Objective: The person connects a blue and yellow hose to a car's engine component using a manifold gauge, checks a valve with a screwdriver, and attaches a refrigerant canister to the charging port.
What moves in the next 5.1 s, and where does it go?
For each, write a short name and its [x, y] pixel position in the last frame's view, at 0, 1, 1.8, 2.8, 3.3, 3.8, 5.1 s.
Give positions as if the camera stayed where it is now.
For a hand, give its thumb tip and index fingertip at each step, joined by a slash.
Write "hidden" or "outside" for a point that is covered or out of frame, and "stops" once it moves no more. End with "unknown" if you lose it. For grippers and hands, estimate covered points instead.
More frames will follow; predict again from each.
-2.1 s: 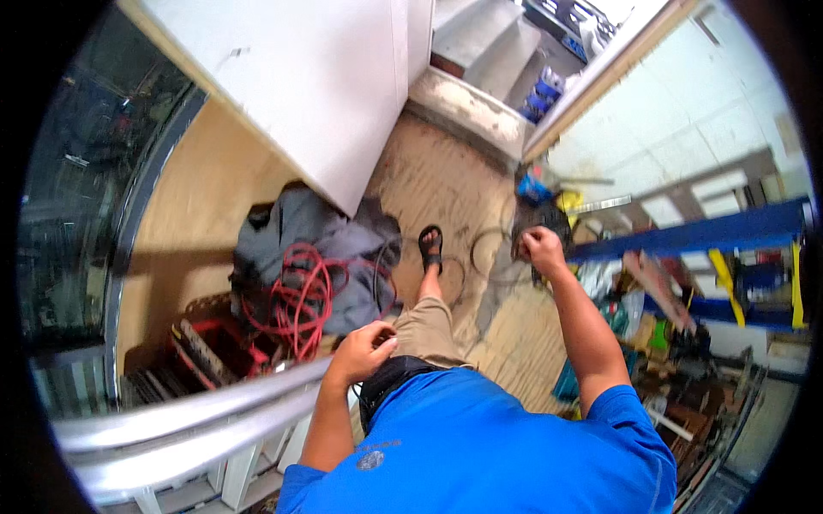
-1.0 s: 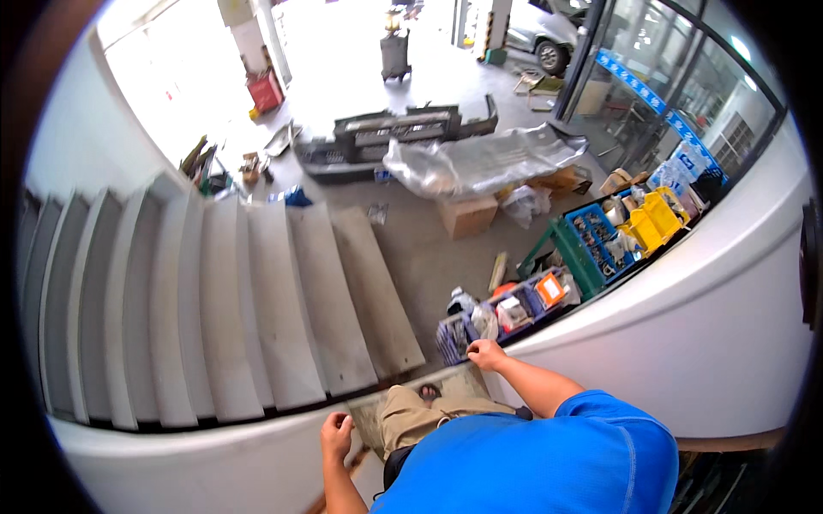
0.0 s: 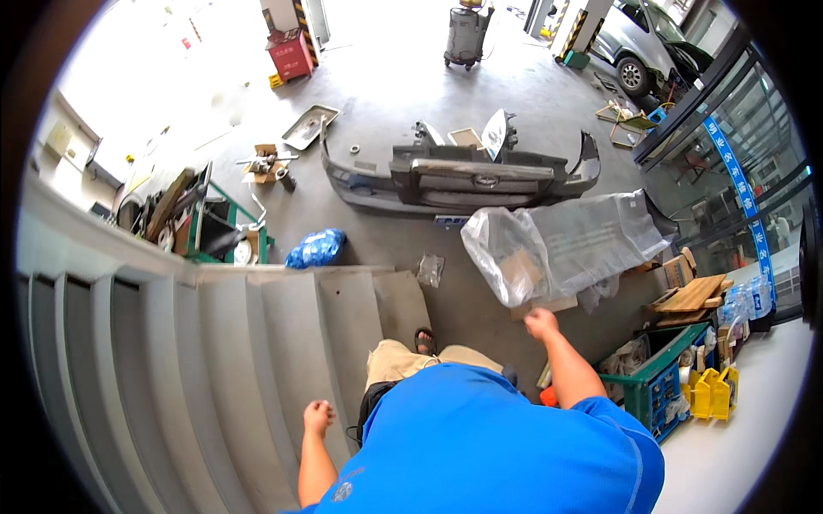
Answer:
left hand: [326, 403]/[327, 404] [286, 209]/[284, 215] [229, 116]/[227, 121] [324, 26]/[322, 28] [418, 10]/[423, 15] [487, 14]/[487, 17] [601, 38]/[601, 39]
right hand: [528, 319]/[527, 322] [431, 151]/[432, 150] [356, 116]/[357, 118] [392, 45]/[392, 46] [448, 60]/[448, 63] [524, 42]/[525, 44] [622, 77]/[622, 80]

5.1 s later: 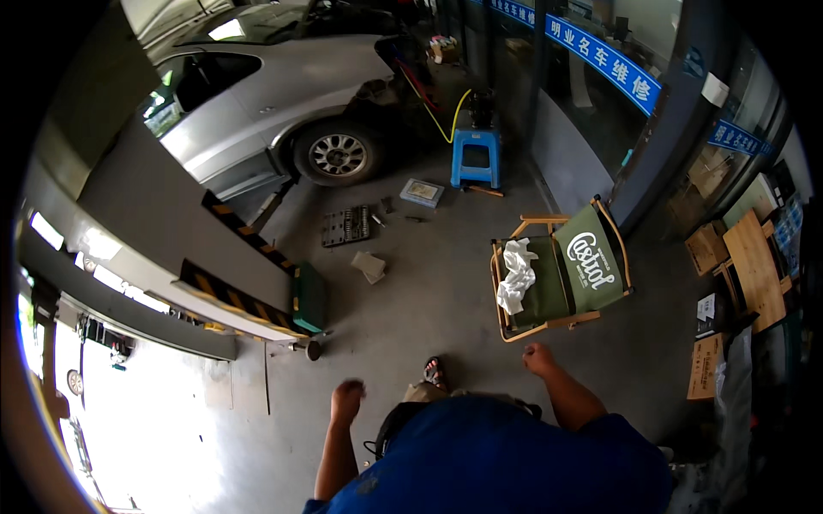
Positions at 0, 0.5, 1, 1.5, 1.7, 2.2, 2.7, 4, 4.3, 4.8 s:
yellow charging hose with red-knob can tap valve: [453, 131] [453, 131] [453, 131] [453, 131] [474, 148] [466, 175] [463, 167] [443, 115] [428, 121] [427, 113]
left hand: [364, 395]/[366, 390] [404, 205]/[404, 206] [410, 182]/[409, 186] [481, 89]/[479, 92] [486, 92]/[482, 91] [486, 100]/[484, 102] [471, 87]/[472, 91] [430, 35]/[423, 36] [432, 41]/[432, 41] [430, 39]/[430, 41]
right hand: [525, 356]/[528, 356] [538, 304]/[540, 309] [538, 174]/[538, 179] [574, 167]/[575, 169] [566, 133]/[569, 137] [515, 89]/[517, 91] [518, 85]/[520, 86] [425, 44]/[425, 47] [428, 35]/[427, 37] [430, 33]/[429, 34]

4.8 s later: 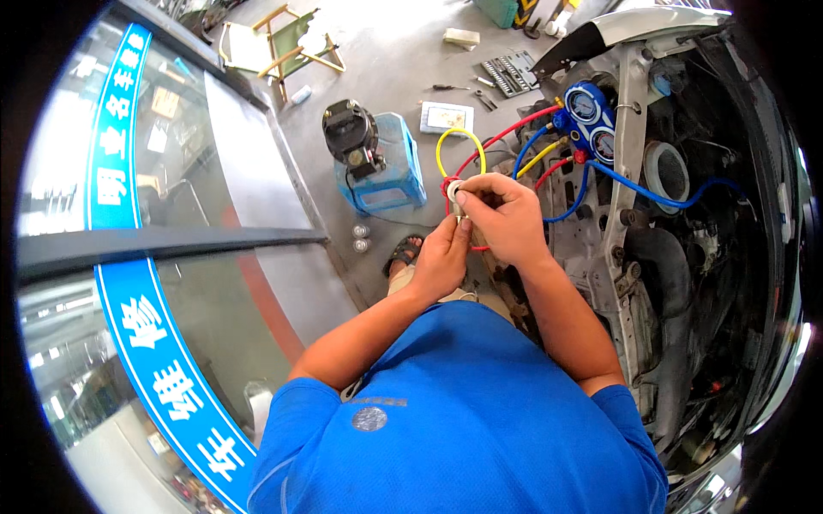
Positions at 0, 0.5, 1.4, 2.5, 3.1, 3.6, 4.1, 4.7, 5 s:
yellow charging hose with red-knob can tap valve: [457, 195] [473, 229] [453, 229] [447, 237] [428, 217] [433, 225] [427, 237] [427, 220] [442, 229]
left hand: [465, 220]/[469, 236] [483, 252]/[486, 255] [468, 262]/[479, 273] [470, 261]/[456, 265] [446, 244]/[447, 251] [448, 254]/[451, 247] [442, 259]/[438, 251] [445, 249]/[432, 262] [457, 253]/[453, 257]
right hand: [461, 196]/[462, 189] [480, 229]/[476, 219] [490, 247]/[493, 236] [469, 333]/[458, 333] [472, 297]/[466, 280] [452, 244]/[450, 231] [467, 349]/[456, 345] [478, 291]/[477, 281] [464, 247]/[463, 235]

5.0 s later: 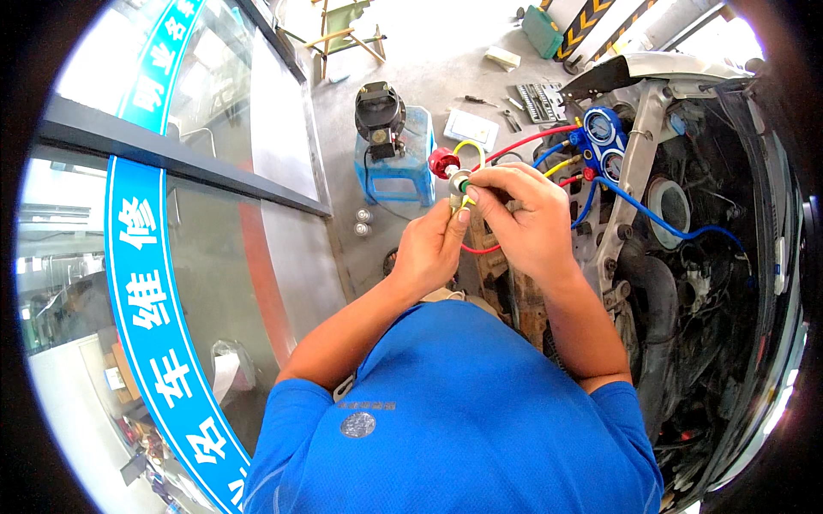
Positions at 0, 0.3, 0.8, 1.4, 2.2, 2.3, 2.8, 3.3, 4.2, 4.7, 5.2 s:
yellow charging hose with red-knob can tap valve: [457, 181] [458, 186] [469, 199] [476, 206] [459, 211] [461, 213] [463, 216] [465, 220] [478, 217] [470, 198] [478, 196]
small green rubber seal: [464, 186] [469, 191] [479, 197] [488, 203] [470, 207] [471, 209] [472, 213] [479, 215] [491, 218] [473, 193] [477, 199]
left hand: [466, 211]/[460, 219] [468, 215]/[461, 222] [476, 227]/[467, 228] [476, 232]/[459, 238] [459, 234]/[443, 244] [459, 237]/[442, 244] [461, 240]/[443, 245] [460, 245]/[444, 249] [473, 241]/[456, 242] [477, 227]/[475, 228] [471, 239]/[468, 219]
right hand: [476, 192]/[478, 180] [473, 194]/[472, 177] [482, 195]/[467, 185] [487, 201]/[475, 194] [472, 205]/[457, 199] [475, 208]/[460, 204] [471, 213]/[460, 207] [473, 217]/[460, 210] [494, 215]/[479, 207] [477, 209]/[469, 183] [486, 215]/[484, 209]

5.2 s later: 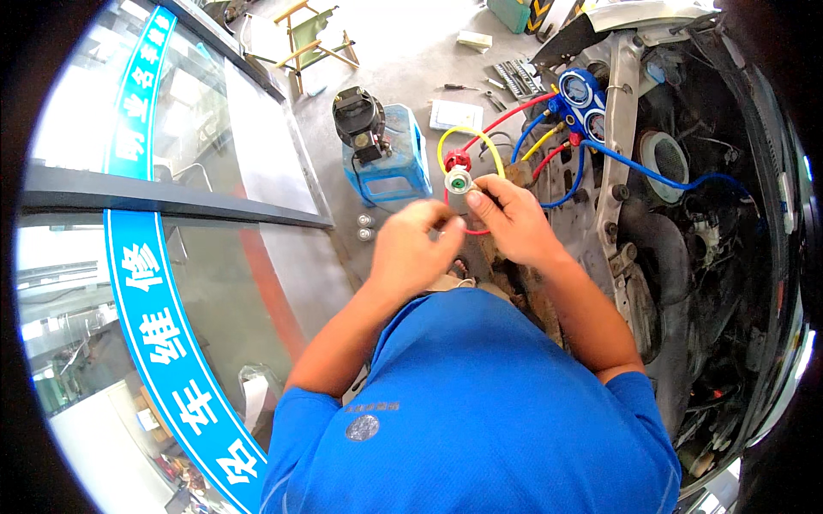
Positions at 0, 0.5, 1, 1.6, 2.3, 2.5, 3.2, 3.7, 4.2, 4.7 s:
yellow charging hose with red-knob can tap valve: [459, 180] [437, 209] [429, 191] [429, 186] [453, 198] [441, 187] [428, 218] [428, 213] [424, 214] [430, 209]
small green rubber seal: [458, 184] [436, 210] [421, 195] [423, 192] [433, 191] [435, 191] [429, 219] [428, 214] hidden hidden
left hand: [458, 225]/[453, 206] [454, 221]/[442, 187] [446, 207]/[430, 178] [445, 202]/[428, 172] [462, 213]/[452, 184] [455, 204]/[438, 178] [457, 235]/[451, 207] [455, 233]/[451, 207] stops
right hand: [470, 198]/[468, 192] [451, 212]/[451, 215] [425, 308]/[459, 294] [424, 304]/[438, 288] [431, 314]/[461, 302] [427, 308]/[456, 297] [478, 295]/[485, 286] [492, 295]/[498, 279] [485, 296]/[492, 284] [482, 294]/[494, 287]

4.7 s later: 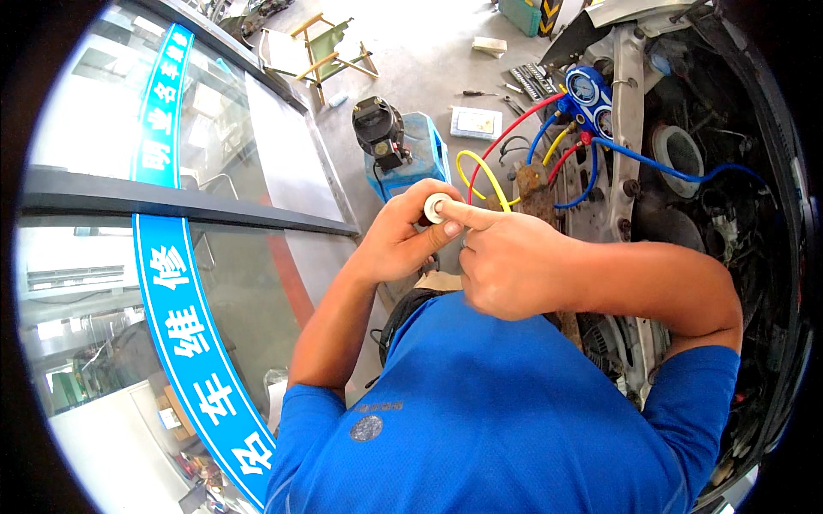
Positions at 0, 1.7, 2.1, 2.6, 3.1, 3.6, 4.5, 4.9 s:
yellow charging hose with red-knob can tap valve: [437, 207] [430, 181] [440, 187] [411, 200] [413, 199] [420, 213] [494, 336] [510, 325]
small green rubber seal: hidden hidden hidden [397, 204] [406, 205] [409, 225] hidden hidden
left hand: [460, 224]/[458, 202] [442, 187]/[425, 167] [446, 195]/[437, 175] [426, 215]/[419, 184] [398, 236]/[397, 186] [416, 237]/[407, 185] [485, 365]/[498, 349] [515, 346]/[517, 329]
right hand: [490, 287]/[501, 280] [399, 322]/[435, 309] [410, 311]/[456, 302] [455, 204]/[457, 181] [445, 197]/[447, 183] [450, 211]/[450, 198] outside [694, 440]/[703, 428]

